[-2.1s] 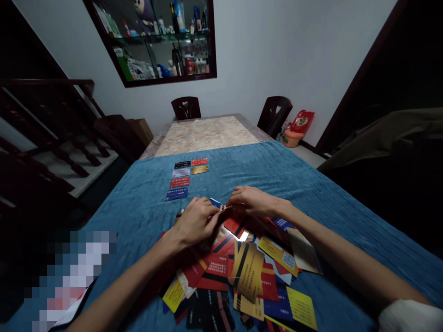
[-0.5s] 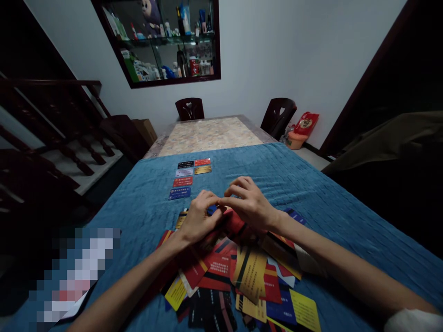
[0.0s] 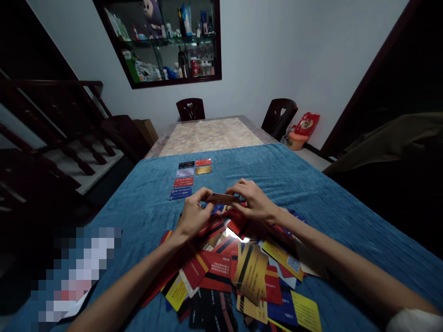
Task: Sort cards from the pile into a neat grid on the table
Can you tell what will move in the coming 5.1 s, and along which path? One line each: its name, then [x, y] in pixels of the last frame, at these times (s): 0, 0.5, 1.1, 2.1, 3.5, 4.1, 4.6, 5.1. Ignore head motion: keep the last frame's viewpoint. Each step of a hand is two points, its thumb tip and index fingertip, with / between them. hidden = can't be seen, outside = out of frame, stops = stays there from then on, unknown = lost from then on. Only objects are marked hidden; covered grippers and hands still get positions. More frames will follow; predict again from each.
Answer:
cream card with printed text: [221, 198] [221, 196] [220, 194] [211, 186] [204, 178] stops
left hand: [212, 202]/[213, 202] [208, 199]/[214, 188] [207, 197]/[211, 191] [202, 194]/[205, 181] [198, 184]/[197, 184] [198, 184]/[197, 185] [198, 183]/[199, 185] [211, 191]/[214, 187]
right hand: [232, 202]/[225, 196] [236, 197]/[227, 193] [230, 200]/[224, 186] [220, 194]/[216, 181] [210, 182]/[211, 178] [210, 183]/[212, 180] [212, 183]/[211, 178] [228, 191]/[224, 188]

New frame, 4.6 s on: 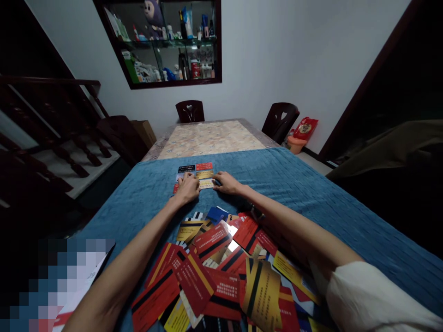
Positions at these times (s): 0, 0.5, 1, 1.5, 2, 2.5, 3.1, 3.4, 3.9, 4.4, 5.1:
yellow card with QR code: [296, 277] [296, 277] [296, 277] [285, 262] [255, 236] [253, 235] [251, 218] [249, 216] [248, 212] [246, 207] [250, 210]
left hand: [200, 188]/[200, 191] [214, 198]/[217, 193] [271, 248]/[280, 243] [281, 269]/[276, 263] [253, 243]/[250, 239] [247, 243]/[245, 241] [240, 222]/[243, 229] [234, 217]/[243, 220] [233, 216]/[240, 221] [236, 217]/[242, 221] [238, 208]/[242, 210]
right hand: [214, 188]/[213, 183] [233, 199]/[228, 195] [253, 206]/[251, 210] [251, 212]/[248, 214] [266, 239]/[256, 227] [266, 241]/[254, 225] [267, 225]/[258, 226] [268, 219]/[261, 222] [265, 214]/[263, 216] [256, 202]/[254, 203] [248, 205]/[243, 206]

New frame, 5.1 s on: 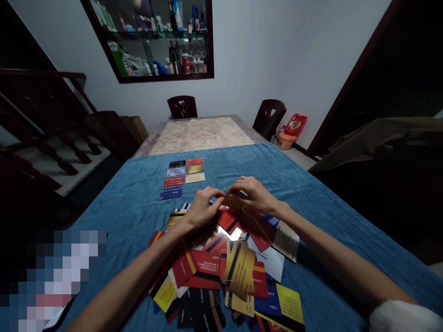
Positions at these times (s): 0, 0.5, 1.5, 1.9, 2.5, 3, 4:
yellow card with QR code: [234, 200] [229, 199] [224, 194] [222, 191] [214, 195] [207, 193] [209, 170]
left hand: [222, 198]/[226, 200] [219, 202]/[222, 203] [211, 197]/[214, 197] [210, 194]/[213, 190] [205, 202]/[208, 191] [197, 201]/[202, 187] [201, 178]/[204, 169]
right hand: [231, 195]/[227, 196] [228, 203]/[225, 197] [230, 200]/[226, 187] [232, 194]/[228, 185] [227, 201]/[222, 188] [218, 199]/[214, 187] [217, 177]/[214, 168]

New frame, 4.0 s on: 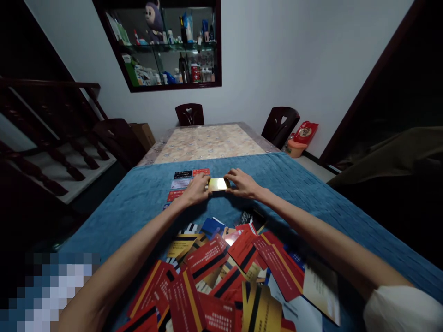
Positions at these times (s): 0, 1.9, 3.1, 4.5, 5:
yellow card with QR code: [218, 184] [221, 170] stops
gold card with black stripe: [264, 310] [264, 310] [264, 310] [254, 260] [254, 242]
gold card with black stripe: hidden hidden [249, 316] [249, 265] [253, 253]
left hand: [209, 191]/[212, 182] [213, 175]/[215, 171] [221, 224]/[230, 215] [239, 252]/[245, 246] [260, 272]/[254, 248]

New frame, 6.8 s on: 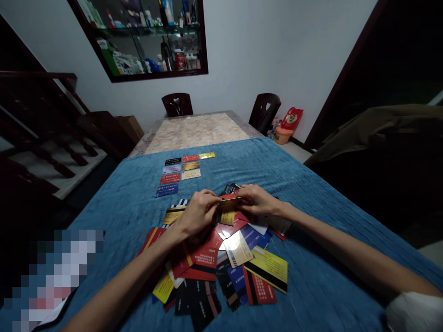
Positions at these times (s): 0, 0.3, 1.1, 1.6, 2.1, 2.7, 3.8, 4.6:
gold card with black stripe: [230, 202] [230, 197] [221, 199] [217, 201] [212, 200] [211, 195] [211, 192] [191, 169]
left hand: [217, 204]/[223, 207] [215, 204]/[223, 204] [208, 199]/[217, 195] [211, 201]/[215, 201] [204, 198]/[209, 197] [199, 194]/[203, 194] [202, 202]/[208, 187] [184, 176]/[189, 168]
right hand: [239, 206]/[237, 207] [240, 198]/[239, 200] [221, 196]/[220, 196] [216, 202]/[218, 200] [220, 203]/[214, 194] [223, 194]/[217, 189] [222, 199]/[215, 186] [202, 173]/[198, 167]

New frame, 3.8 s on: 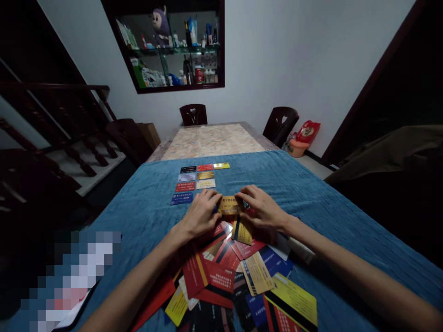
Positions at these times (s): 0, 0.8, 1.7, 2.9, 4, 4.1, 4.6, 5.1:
gold card with black stripe: [229, 205] [207, 178] stops
left hand: [218, 214]/[225, 199] [200, 185]/[204, 177] [198, 179]/[200, 179] [198, 180]/[202, 179] [206, 220]/[209, 219] [207, 223]/[209, 224] [213, 240]/[212, 237] [213, 242]/[212, 236]
right hand: [240, 213]/[233, 199] [218, 183]/[214, 177] [213, 178]/[211, 176] [214, 177]/[211, 172] [217, 239]/[211, 227] [217, 246]/[210, 230] [218, 244]/[217, 233] [221, 242]/[220, 237]

